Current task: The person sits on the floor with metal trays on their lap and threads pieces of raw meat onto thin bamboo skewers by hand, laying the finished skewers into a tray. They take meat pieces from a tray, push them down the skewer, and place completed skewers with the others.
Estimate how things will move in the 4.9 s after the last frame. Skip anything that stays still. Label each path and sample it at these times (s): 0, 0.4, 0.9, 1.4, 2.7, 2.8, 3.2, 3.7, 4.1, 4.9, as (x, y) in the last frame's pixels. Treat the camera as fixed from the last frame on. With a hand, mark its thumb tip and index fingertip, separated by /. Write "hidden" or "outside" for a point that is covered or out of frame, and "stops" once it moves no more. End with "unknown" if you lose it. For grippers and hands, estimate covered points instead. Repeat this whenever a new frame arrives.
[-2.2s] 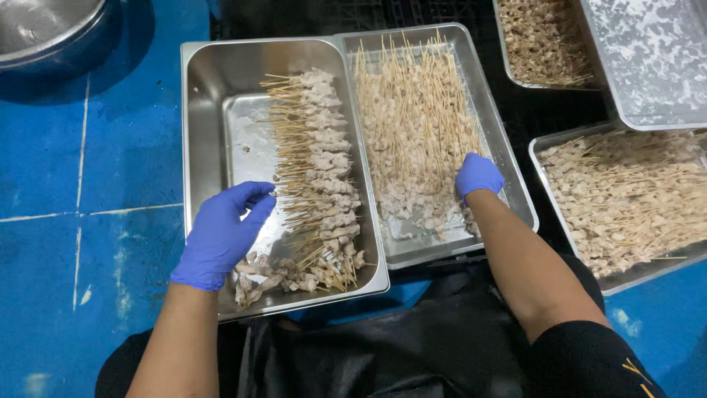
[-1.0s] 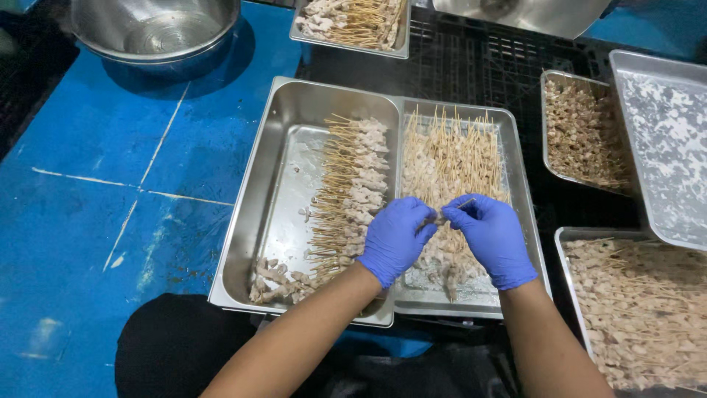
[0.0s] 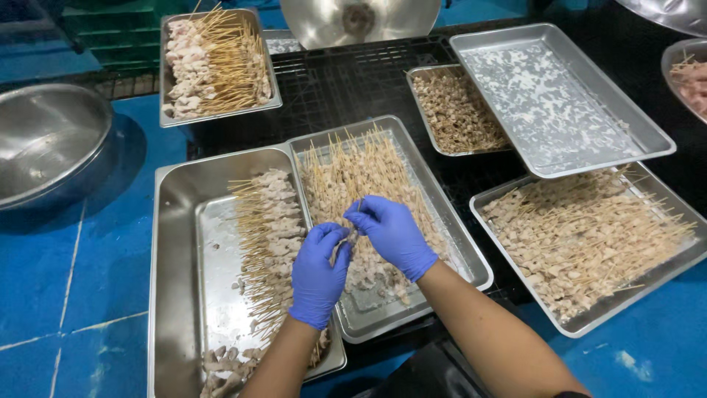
meat skewer: (351, 235) (360, 230) (360, 228) (355, 228) (347, 201) (328, 209) (235, 220) hidden hidden hidden
left hand: (347, 244)/(345, 232) (351, 251)/(346, 232) (358, 245)/(349, 226) (355, 230)/(350, 224) (236, 236)/(231, 232) (226, 239)/(211, 224) (201, 284)/(195, 270) (186, 303)/(180, 284) (207, 288)/(202, 271) (204, 289)/(201, 277)
right hand: (351, 217)/(350, 216) (363, 206)/(362, 200) (362, 207)/(362, 201) (354, 213)/(351, 210) (377, 175)/(372, 170) (357, 182)/(352, 178) (247, 213)/(234, 209) (321, 180)/(319, 178) (370, 222)/(386, 217) (374, 238)/(380, 234)

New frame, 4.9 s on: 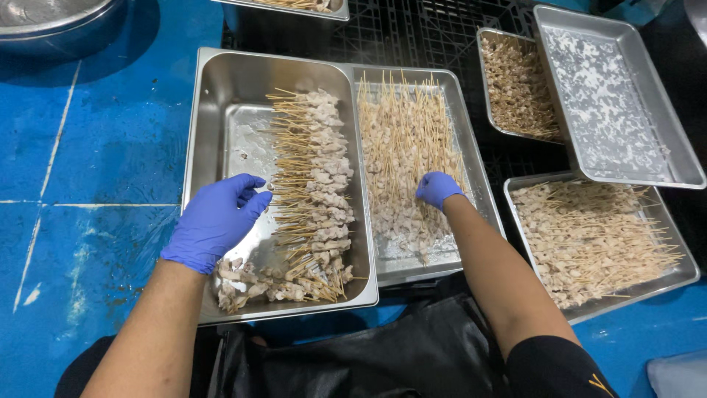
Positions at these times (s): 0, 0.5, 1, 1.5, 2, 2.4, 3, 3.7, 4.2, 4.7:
bunch of meat skewers: (425, 210) (432, 219) (435, 209) (419, 225) (417, 195) (435, 183) (435, 194) (423, 219) (432, 192) (427, 196)
meat skewer: hidden hidden hidden hidden (389, 201) (331, 172) (342, 177) hidden hidden hidden
meat skewer: hidden hidden hidden hidden hidden hidden hidden (415, 194) (331, 180) (327, 196)
left hand: (270, 198)/(261, 184) (285, 206)/(279, 190) (387, 243)/(390, 223) (417, 213)/(414, 202) (381, 181)/(385, 174) (304, 164)/(300, 159) (315, 171)/(312, 163) (413, 208)/(407, 189) (307, 171)/(299, 167) (312, 189)/(305, 185)
right hand: (416, 194)/(422, 192) (440, 197)/(442, 194) (449, 192)/(450, 187) (425, 210)/(418, 200) (439, 183)/(437, 177) (466, 163)/(466, 162) (464, 163)/(459, 164) (423, 203)/(418, 184) (467, 165)/(470, 159) (462, 165)/(463, 161)

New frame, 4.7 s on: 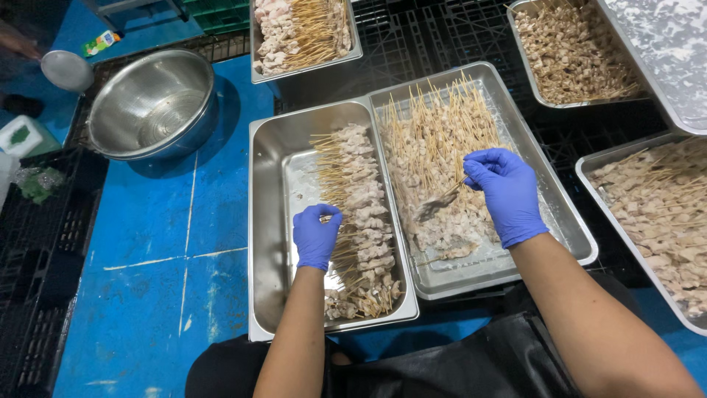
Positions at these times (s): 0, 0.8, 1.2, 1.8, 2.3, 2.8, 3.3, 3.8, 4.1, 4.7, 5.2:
bunch of meat skewers: (440, 202) (434, 235) (433, 212) (453, 179) (456, 185) (428, 186) (347, 173) hidden hidden hidden hidden
meat skewer: hidden hidden (395, 217) (359, 174) (364, 172) hidden hidden hidden hidden hidden hidden
meat skewer: (451, 253) (451, 253) (451, 253) (451, 253) (451, 253) (451, 253) (451, 253) (451, 253) (451, 253) (462, 250) (384, 156)
left hand: (340, 215)/(334, 213) (424, 226)/(424, 217) (376, 198)/(377, 196) (331, 171)/(335, 171) (344, 189)/(326, 159) (440, 184)/(437, 167) (314, 157)/(316, 153) (340, 159)/(329, 141) (440, 238)/(437, 240) (445, 255)/(443, 256) (355, 164)/(354, 166)
right hand: (469, 163)/(472, 159) (423, 213)/(424, 202) (443, 186)/(442, 176) (479, 152)/(480, 146) (468, 158)/(473, 148) (440, 188)/(437, 173) (446, 167)/(443, 155) (454, 159)/(449, 150) (459, 159)/(453, 151) (482, 147)/(478, 141) (495, 138)/(487, 135)

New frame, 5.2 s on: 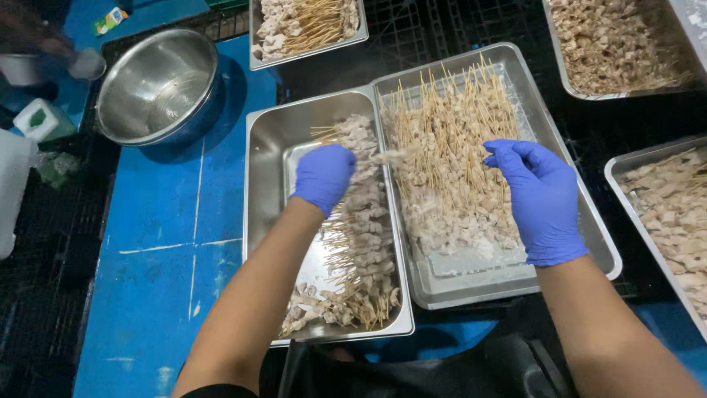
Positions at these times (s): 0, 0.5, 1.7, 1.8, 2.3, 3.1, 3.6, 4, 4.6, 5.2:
meat skewer: (381, 158) (347, 156) hidden hidden hidden hidden hidden hidden hidden hidden
bunch of meat skewers: hidden hidden hidden hidden (539, 209) (543, 206) (532, 211) (509, 234) (453, 246) (458, 239)
left hand: (350, 166)/(349, 167) (320, 165)/(320, 166) (287, 261)/(287, 236) (290, 259)/(289, 236) (298, 250)/(298, 231) (295, 247)/(295, 229) (294, 257)/(297, 235) (321, 261)/(323, 239) (436, 242)/(435, 231) (439, 232)/(436, 226)
right hand: (501, 149)/(493, 144) (496, 147)/(488, 146) (519, 184)/(519, 166) (536, 179)/(543, 155) (520, 187)/(534, 159) (528, 179)/(540, 174) (529, 186)/(533, 178) (525, 218)/(515, 212) (463, 226)/(454, 222) (469, 220)/(466, 211)

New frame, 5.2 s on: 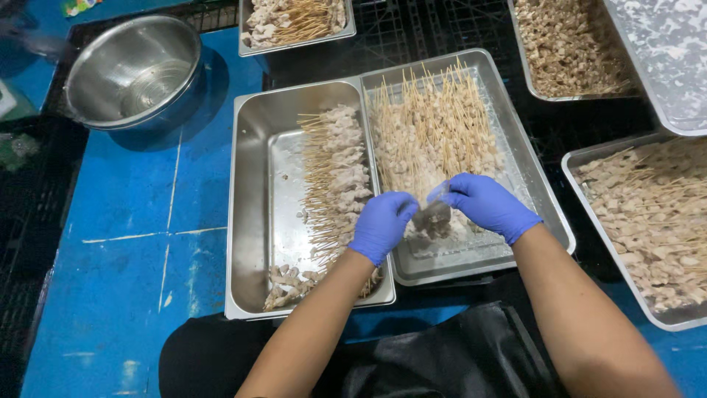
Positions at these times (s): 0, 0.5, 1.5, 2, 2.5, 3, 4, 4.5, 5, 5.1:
bunch of meat skewers: (434, 217) (437, 204) (456, 178) (456, 176) (457, 181) (462, 185) (461, 189) (453, 196) (449, 195) (446, 195)
meat skewer: hidden (405, 216) (332, 114) (349, 106) hidden hidden hidden hidden hidden hidden
left hand: (417, 208)/(414, 204) (387, 206)/(388, 199) (305, 105)/(304, 101) (354, 116)/(345, 99) (441, 191)/(441, 177) (444, 191)/(441, 186) (424, 199)/(422, 197) (449, 185)/(441, 160) (440, 177)/(440, 168) (431, 174)/(431, 168)
right hand: (444, 200)/(441, 192) (465, 176)/(452, 173) (466, 160)/(457, 157) (460, 157)/(451, 158) (463, 158)/(457, 160) (474, 152)/(465, 159) (472, 154)/(466, 161) (453, 172)/(446, 177) (454, 169)/(456, 163) (456, 163)/(460, 160)

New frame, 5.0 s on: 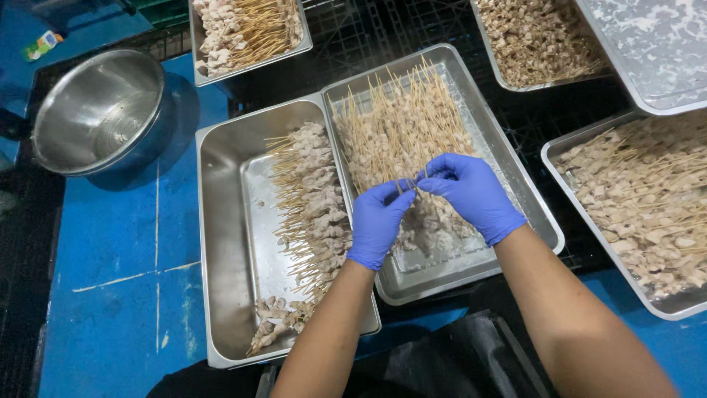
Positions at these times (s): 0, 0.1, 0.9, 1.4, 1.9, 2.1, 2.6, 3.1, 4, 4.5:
bunch of meat skewers: (423, 212) (420, 212) (417, 212) (416, 214) (417, 213) (415, 208) (416, 219) (414, 216) (408, 219) (406, 217)
left hand: (411, 195)/(412, 184) (403, 191)/(402, 184) (402, 195)/(401, 186) (408, 197)/(405, 179) (402, 192)/(398, 177) (388, 188)/(382, 174) (413, 197)/(404, 165) (396, 191)/(388, 177) (407, 190)/(399, 187) (401, 188)/(395, 181)
right hand: (424, 186)/(426, 178) (425, 179)/(429, 175) (422, 183)/(421, 176) (422, 188)/(420, 180) (429, 175)/(428, 166) (441, 160)/(436, 154) (411, 191)/(408, 180) (431, 169)/(423, 167) (412, 202)/(409, 192) (412, 201)/(412, 190)

